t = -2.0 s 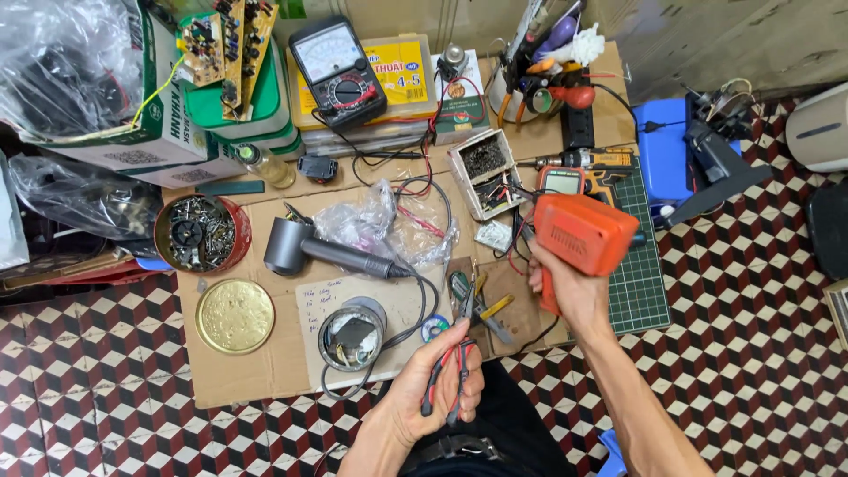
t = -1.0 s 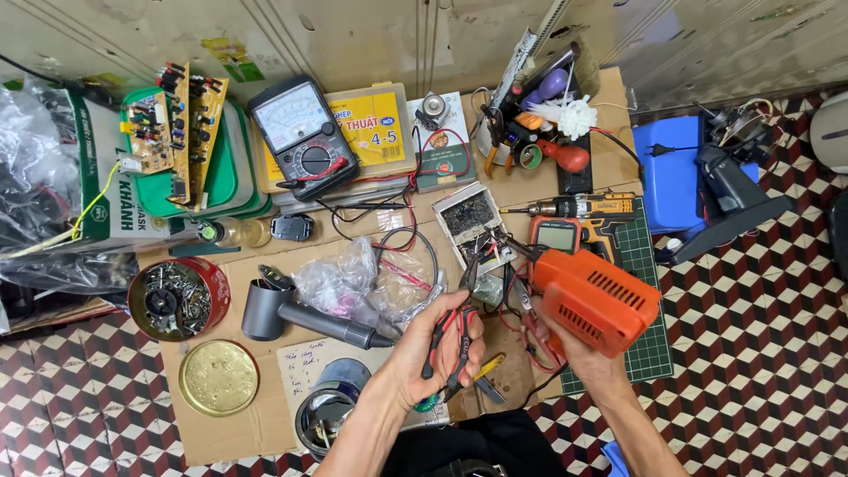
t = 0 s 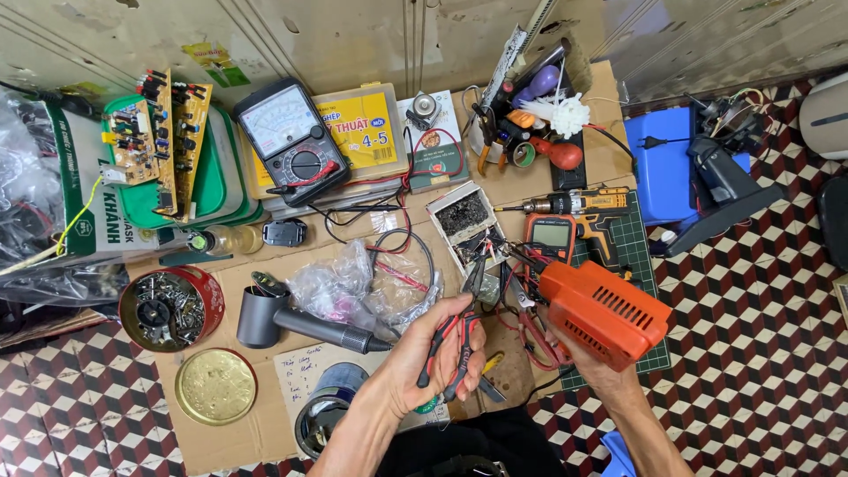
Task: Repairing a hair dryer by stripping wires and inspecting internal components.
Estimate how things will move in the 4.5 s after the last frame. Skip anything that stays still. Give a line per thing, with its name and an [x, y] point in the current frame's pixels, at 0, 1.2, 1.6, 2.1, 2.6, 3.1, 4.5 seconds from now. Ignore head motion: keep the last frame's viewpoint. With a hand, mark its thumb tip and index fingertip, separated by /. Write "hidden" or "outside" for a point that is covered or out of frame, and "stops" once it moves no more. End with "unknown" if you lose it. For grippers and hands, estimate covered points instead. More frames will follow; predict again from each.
orange soldering gun: [602, 313] [626, 335] [614, 338] [622, 344] [625, 345] [620, 350] [640, 358]
left hand: [459, 294]/[473, 343] [470, 307]/[472, 356] [472, 306]/[466, 358] [476, 312]/[466, 360] [477, 312]/[467, 360] [479, 317]/[458, 352] [471, 320]/[436, 336]
right hand: [557, 327]/[555, 322] [566, 338]/[565, 329] [559, 348]/[565, 340] [563, 347]/[564, 340] [565, 349]/[567, 337] [563, 354]/[568, 340] [575, 354]/[584, 337]

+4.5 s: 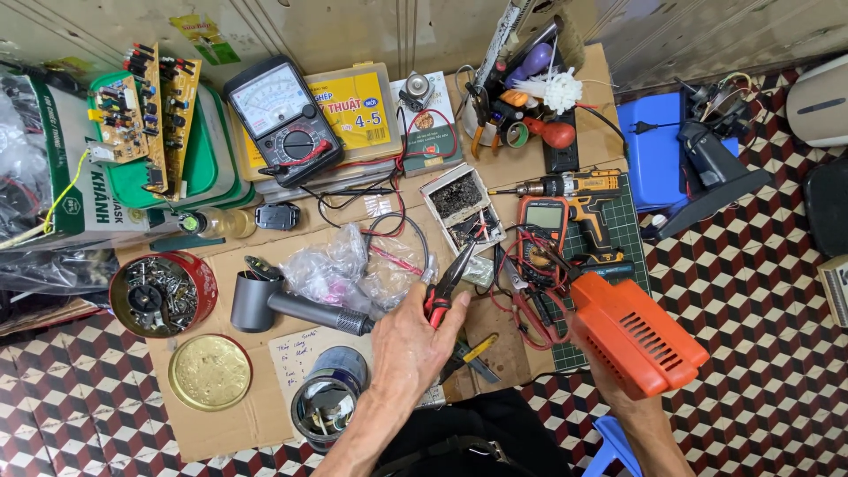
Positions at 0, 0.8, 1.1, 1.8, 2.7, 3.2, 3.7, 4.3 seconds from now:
orange soldering gun: [633, 334] [671, 339] [666, 342] [645, 333] [646, 337] [647, 340] [644, 341] [604, 287]
red and black needle-nose pliers: [441, 294] [457, 345] [453, 344] [458, 352] [457, 355] [452, 354] [452, 353] [439, 342]
left hand: [466, 300]/[432, 318] [449, 327]/[438, 407] [441, 323]/[452, 394] [448, 326]/[448, 402] [447, 329]/[445, 408] [443, 328]/[448, 404] [442, 326]/[442, 404] [430, 316]/[429, 388]
right hand: [570, 332]/[578, 315] [581, 331]/[580, 307] [584, 335]/[579, 307] [565, 338]/[571, 315] [576, 332]/[578, 307] [562, 345]/[567, 316] [563, 341]/[569, 315] [538, 298]/[540, 287]

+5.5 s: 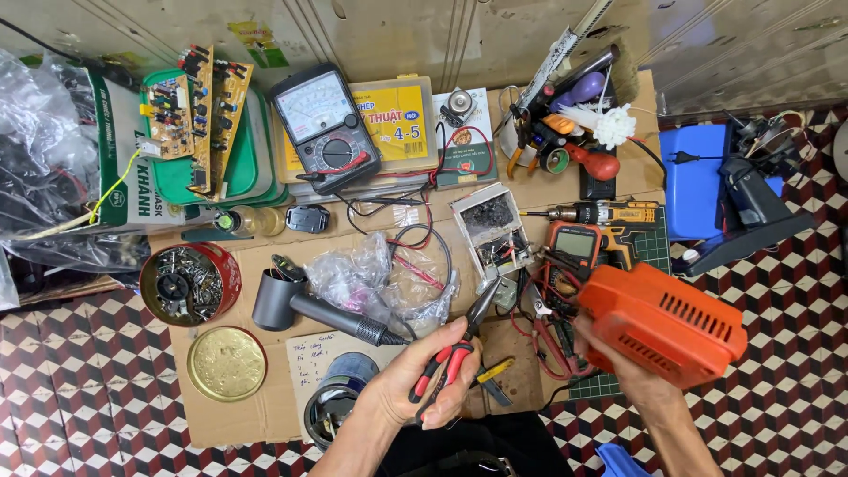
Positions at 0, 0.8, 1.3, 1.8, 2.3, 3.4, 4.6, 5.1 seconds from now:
orange soldering gun: [659, 323] [663, 345] [663, 351] [665, 346] [666, 348] [664, 348] [676, 358] [633, 354]
red and black needle-nose pliers: [460, 347] [469, 352] [468, 351] [468, 351] [467, 355] [467, 357] [467, 317] [466, 316]
left hand: [455, 320]/[463, 374] [465, 326]/[470, 384] [464, 323]/[470, 380] [464, 324]/[471, 381] [463, 325]/[466, 385] [460, 325]/[467, 390] [483, 313]/[487, 353] [486, 311]/[481, 347]
right hand: [584, 324]/[585, 308] [581, 349]/[590, 319] [581, 349]/[587, 332] [584, 346]/[589, 318] [583, 352]/[586, 326] [578, 347]/[582, 320] [589, 346]/[597, 333] [569, 397]/[584, 375]

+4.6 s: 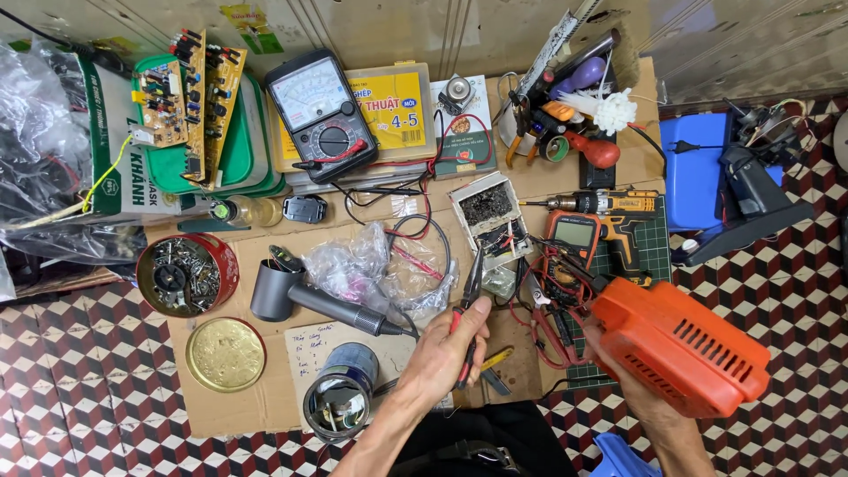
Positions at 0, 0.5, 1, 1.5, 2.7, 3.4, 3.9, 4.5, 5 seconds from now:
orange soldering gun: [676, 346] [632, 342] [628, 341] [623, 342] [620, 341] [658, 382] [629, 378] [627, 344] [614, 339]
red and black needle-nose pliers: [465, 306] [464, 306] [465, 306] [462, 307] [464, 310] [449, 313] [460, 368] [421, 416] [412, 449]
small translucent plastic box: [500, 282] [500, 282] [500, 282] [500, 282] [500, 282] [500, 282] [500, 282] [500, 282] [481, 280]
left hand: [482, 302]/[485, 342] [484, 300]/[479, 337] [485, 300]/[479, 340] [482, 299]/[477, 340] [487, 306]/[461, 316] [475, 312]/[440, 322] [481, 372]/[458, 380] [445, 413]/[429, 438] [431, 443]/[428, 472]
right hand: [588, 335]/[596, 322] [568, 385]/[583, 364] [592, 377]/[602, 365] [575, 353]/[585, 342] [568, 320]/[578, 313] [649, 357]/[667, 350] [629, 398]/[656, 401] [629, 386]/[652, 374] [485, 294]/[486, 278]

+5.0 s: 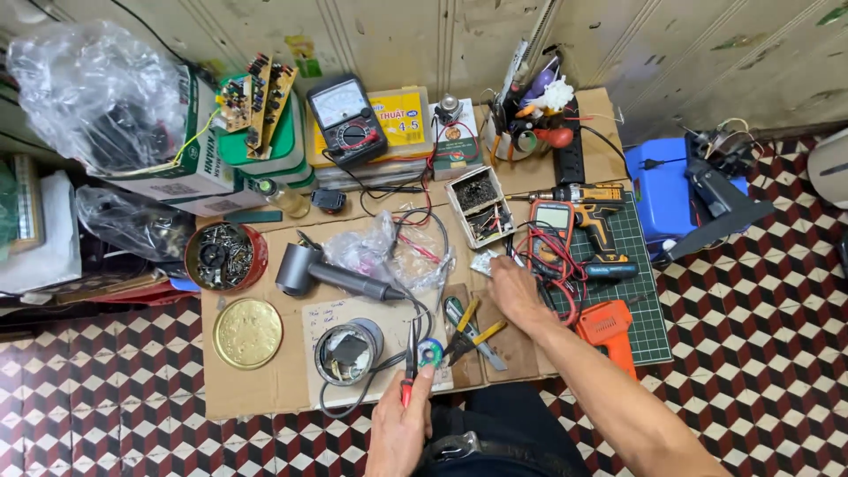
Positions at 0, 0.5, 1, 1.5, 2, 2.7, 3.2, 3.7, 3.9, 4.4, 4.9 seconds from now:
red and black needle-nose pliers: [409, 376] [435, 387] [463, 345] [459, 350] [425, 353] [368, 392] [374, 392] [398, 366] [408, 359] [376, 373] [313, 426]
small translucent plastic box: [485, 262] [477, 247] [640, 200] [618, 175] [599, 194] stops
tiny component with wire leads: hidden hidden hidden hidden hidden hidden [363, 313] [383, 314] [388, 313] [366, 327] [330, 372]
left hand: [426, 368]/[423, 403] [445, 372]/[456, 395] [465, 335]/[474, 343] [465, 336]/[484, 367] [451, 336]/[434, 346] [316, 339]/[345, 337] [303, 317]/[356, 320] [301, 316]/[351, 310] [278, 339]/[301, 327] [262, 343]/[286, 344] [331, 361]/[346, 358]
right hand: [489, 275]/[490, 261] [483, 267]/[485, 227] [626, 206]/[651, 195] [597, 186]/[644, 158] [451, 326]/[438, 312] [391, 365]/[380, 353] [409, 367]/[393, 375] [424, 358]/[414, 354] [426, 357]/[425, 344] [400, 371]/[406, 356] [345, 416]/[355, 390]

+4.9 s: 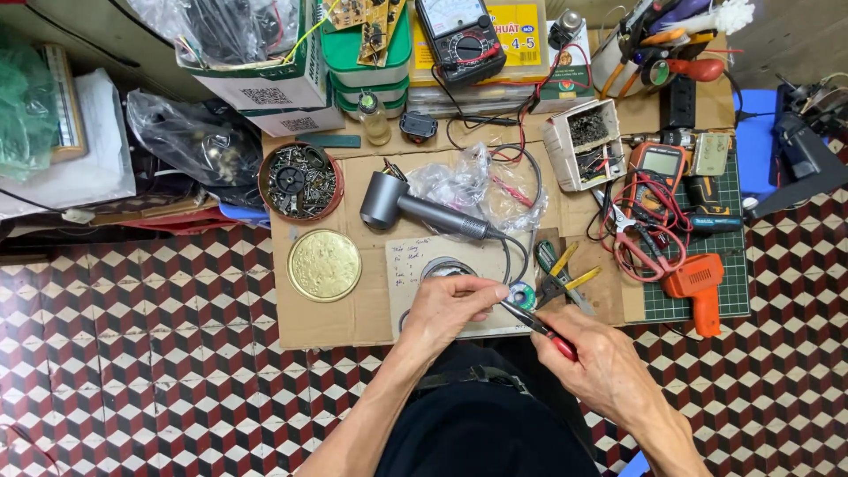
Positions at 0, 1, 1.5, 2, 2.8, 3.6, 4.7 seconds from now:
red and black needle-nose pliers: [549, 334] [529, 353] [546, 356] [613, 259] [610, 225] stops
tiny component with wire leads: [501, 301] [481, 327] [495, 330] [511, 301] [536, 257] [574, 271] [550, 254]
left hand: [500, 291]/[501, 292] [435, 303]/[447, 298] [499, 316]/[508, 317] [496, 258]/[499, 256] [518, 248]/[518, 248] [555, 277]/[548, 250] [534, 265]/[535, 261]
right hand: [540, 337]/[537, 315] [527, 361]/[522, 337] [541, 361]/[529, 333] [603, 275]/[604, 274] [554, 268]/[554, 264] [597, 277]/[600, 269] [576, 261]/[571, 254]

